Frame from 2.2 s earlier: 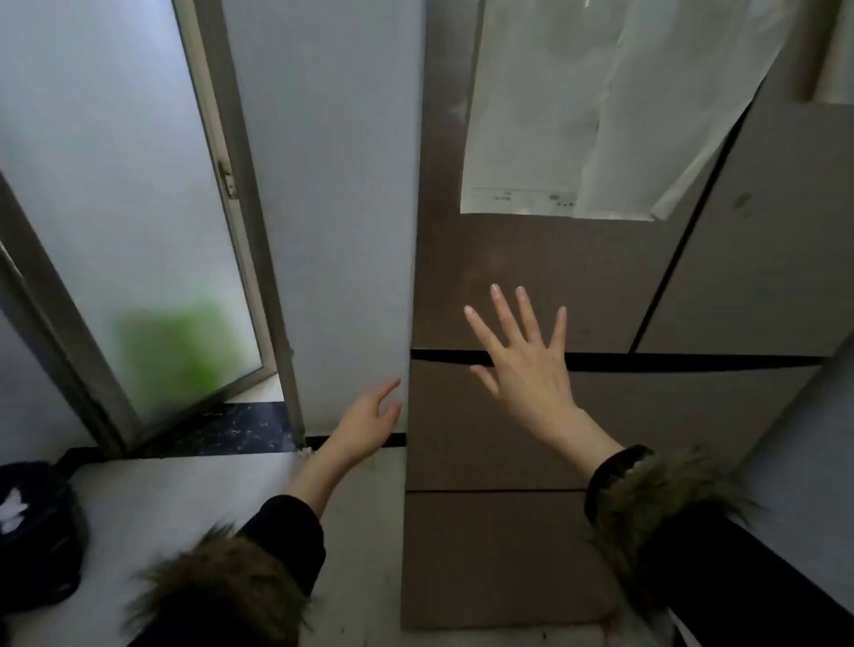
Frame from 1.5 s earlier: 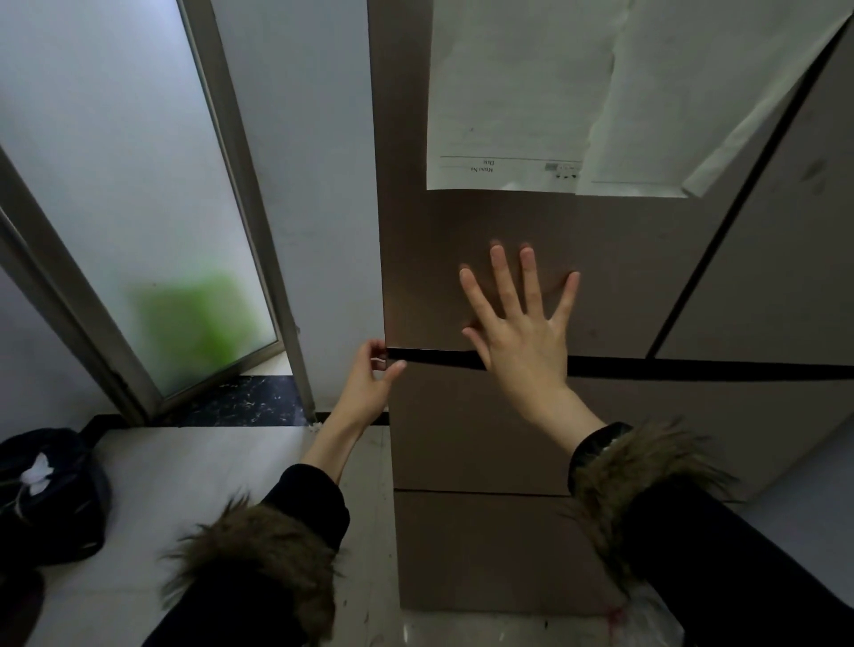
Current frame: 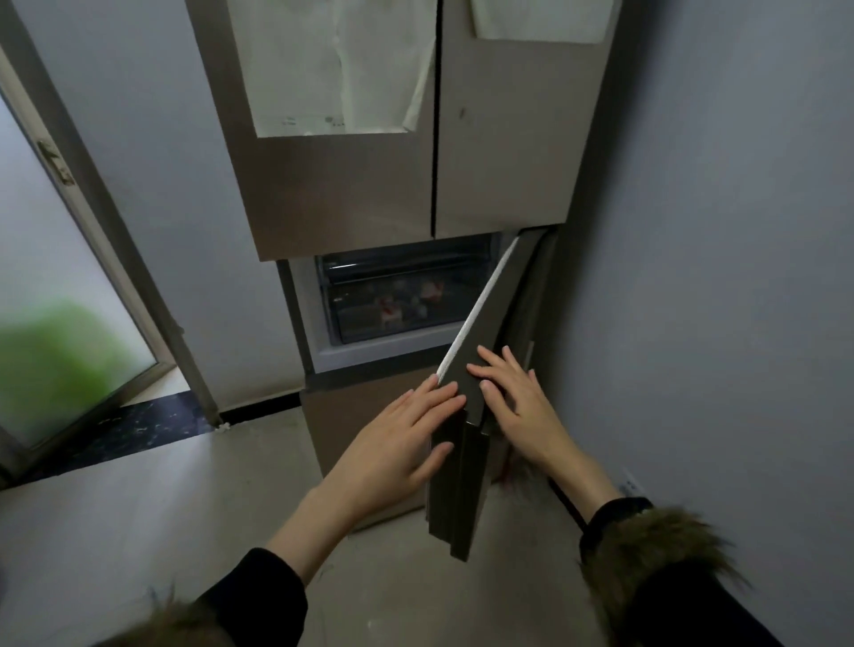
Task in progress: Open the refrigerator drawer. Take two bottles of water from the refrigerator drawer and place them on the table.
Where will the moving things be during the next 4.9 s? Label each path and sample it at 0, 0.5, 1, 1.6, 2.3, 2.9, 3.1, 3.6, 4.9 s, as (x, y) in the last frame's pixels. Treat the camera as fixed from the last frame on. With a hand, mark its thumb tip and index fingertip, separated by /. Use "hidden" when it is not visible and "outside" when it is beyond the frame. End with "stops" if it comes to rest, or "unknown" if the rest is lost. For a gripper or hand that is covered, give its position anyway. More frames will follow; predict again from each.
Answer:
brown refrigerator compartment door with white lining: (490, 367) (613, 395) (654, 390) (625, 361) stops
clear plastic refrigerator drawer: (404, 302) (404, 302) (404, 302) (404, 302) (404, 302) (410, 302) (412, 300) (420, 302) (433, 317)
left hand: (456, 443)/(471, 387) (666, 513)/(687, 442) (694, 476)/(697, 411) (479, 402)/(462, 355) (355, 318)/(356, 328) (338, 295)/(354, 294) (339, 296)/(357, 292) (338, 304)/(359, 312) (347, 345)/(370, 359)
right hand: (481, 378)/(462, 361) (680, 415)/(660, 393) (764, 423)/(772, 382) (534, 379)/(535, 329) (447, 306)/(449, 308) (469, 275)/(451, 280) (469, 279)/(449, 278) (473, 280)/(456, 285) (501, 308)/(483, 325)

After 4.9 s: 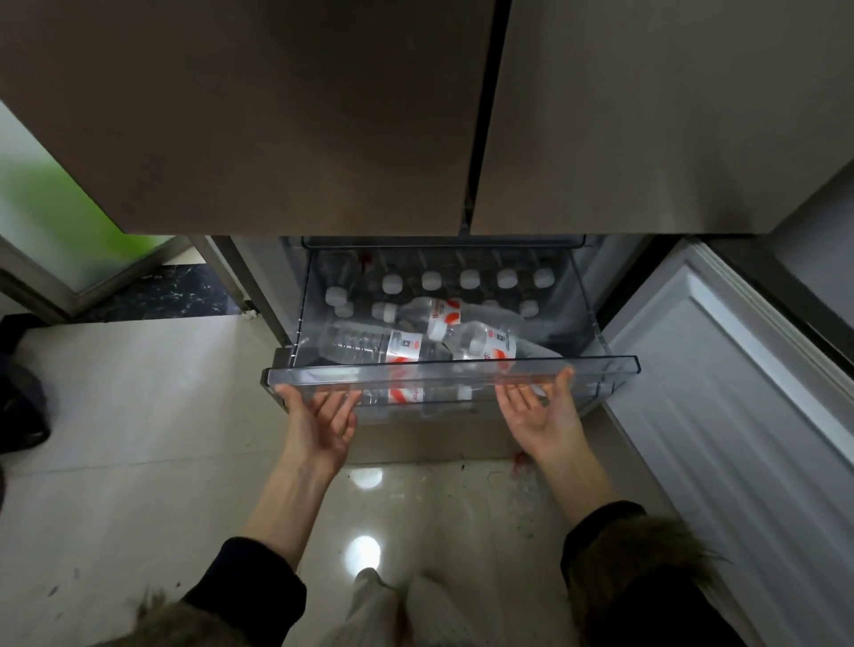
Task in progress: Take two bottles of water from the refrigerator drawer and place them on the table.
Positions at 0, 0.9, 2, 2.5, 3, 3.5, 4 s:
clear plastic refrigerator drawer: (447, 340) (446, 359) stops
water bottle with red and white label: (380, 345) (380, 345) (387, 366) (392, 366) (399, 343) (377, 338) (356, 315)
water bottle with red and white label: (500, 348) (500, 348) (488, 367) (500, 346) (492, 352) (486, 344) (480, 324)
left hand: (285, 380)/(334, 385) (287, 407)/(335, 403) (406, 378)/(422, 342) (407, 377)/(421, 332) (395, 360)/(397, 304) (389, 345)/(372, 294) (377, 342)/(345, 267)
right hand: (563, 366)/(526, 372) (556, 392)/(526, 393) (479, 383)/(478, 342) (486, 353)/(508, 317) (479, 363)/(502, 316) (470, 353)/(492, 311) (454, 352)/(492, 289)

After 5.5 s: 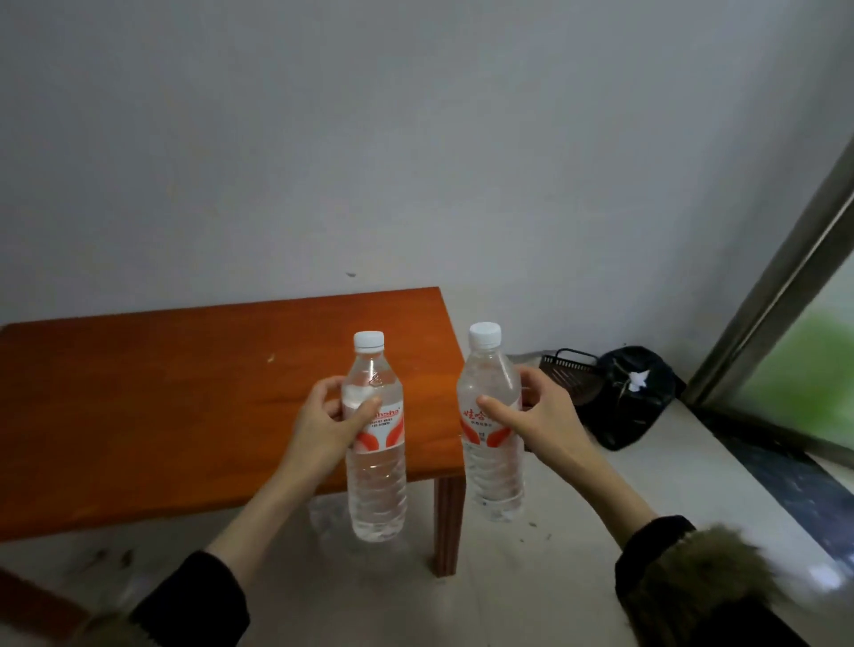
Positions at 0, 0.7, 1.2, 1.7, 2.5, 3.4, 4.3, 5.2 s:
water bottle with red and white label: (375, 440) (293, 330) (291, 299) (297, 296) (274, 273) hidden hidden hidden
water bottle with red and white label: (490, 426) (358, 317) (325, 294) (323, 293) (302, 273) hidden hidden hidden
left hand: (377, 395)/(355, 372) (299, 319)/(285, 302) (294, 299)/(291, 281) (298, 300)/(297, 279) (323, 257)/(318, 224) outside unknown
right hand: (475, 399)/(492, 368) (352, 315)/(361, 298) (328, 299)/(333, 282) (325, 298)/(334, 279) (355, 259)/(383, 227) unknown

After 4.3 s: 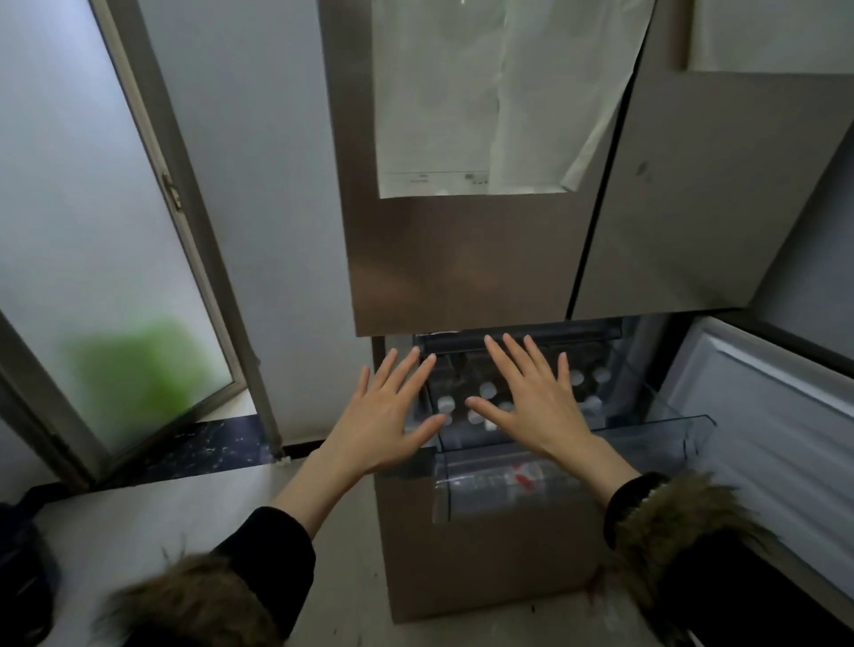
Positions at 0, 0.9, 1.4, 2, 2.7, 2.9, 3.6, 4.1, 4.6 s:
water bottle with red and white label: (514, 480) (514, 480) (514, 480) (509, 481) (506, 474) (508, 468) (494, 412) (494, 409) (495, 402)
water bottle with red and white label: hidden (542, 416) (562, 420) (571, 419) (568, 420) (570, 415) (546, 395) (543, 405) (558, 387)
left hand: (449, 413)/(432, 349) (513, 419)/(495, 398) (541, 435)/(541, 432) (565, 461)/(570, 460) (546, 460)/(535, 450) (547, 456)/(531, 439) (512, 403)/(488, 374) (511, 406)/(486, 378) (516, 406)/(485, 370)
right hand: (466, 397)/(488, 332) (539, 425)/(531, 395) (562, 430)/(553, 399) (571, 431)/(562, 397) (559, 431)/(557, 402) (565, 427)/(565, 400) (547, 406)/(542, 380) (538, 410)/(538, 382) (554, 393)/(555, 366)

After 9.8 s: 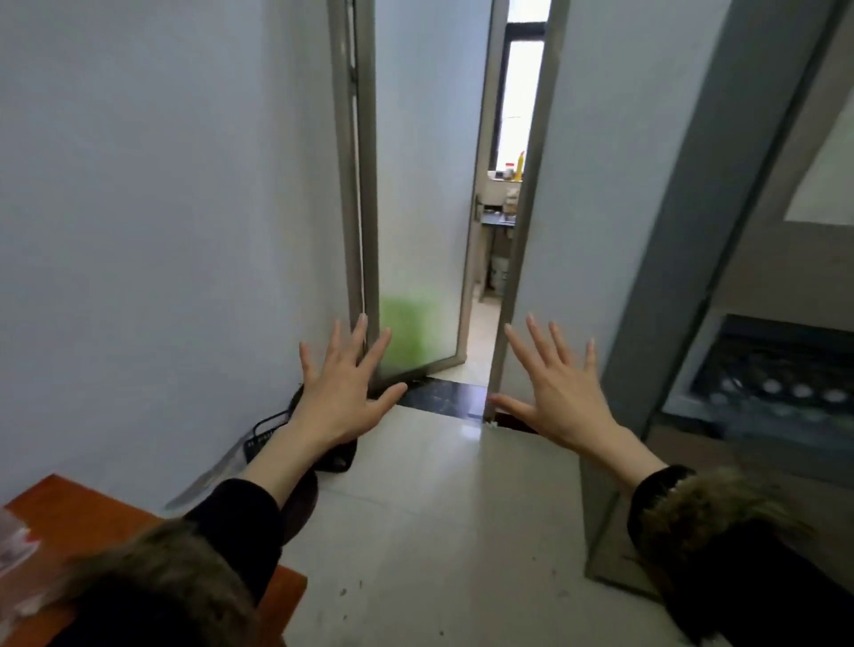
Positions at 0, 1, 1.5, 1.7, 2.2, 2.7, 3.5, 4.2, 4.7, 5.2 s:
water bottle with red and white label: hidden (730, 367) (730, 367) (730, 367) (730, 367) (747, 372) (765, 354) (779, 369) (776, 382) (773, 387)
water bottle with red and white label: hidden (773, 370) (773, 370) (773, 370) (773, 370) (780, 373) (825, 362) (829, 385) (822, 386) (814, 390)
left hand: (403, 379)/(386, 321) (844, 402)/(825, 358) (803, 373)/(789, 347) (796, 373)/(776, 351) (757, 389)/(742, 385) (758, 387)/(766, 380) (780, 360)/(758, 359) (782, 345)/(761, 341) (787, 353)/(766, 352) (788, 385)/(766, 364)
right hand: (487, 391)/(508, 318) outside (840, 384)/(853, 359) (828, 383)/(832, 366) (783, 384)/(775, 389) (771, 383)/(774, 379) (833, 371)/(848, 375) (821, 361)/(835, 366) (816, 380)/(815, 366) (811, 392)/(805, 374)

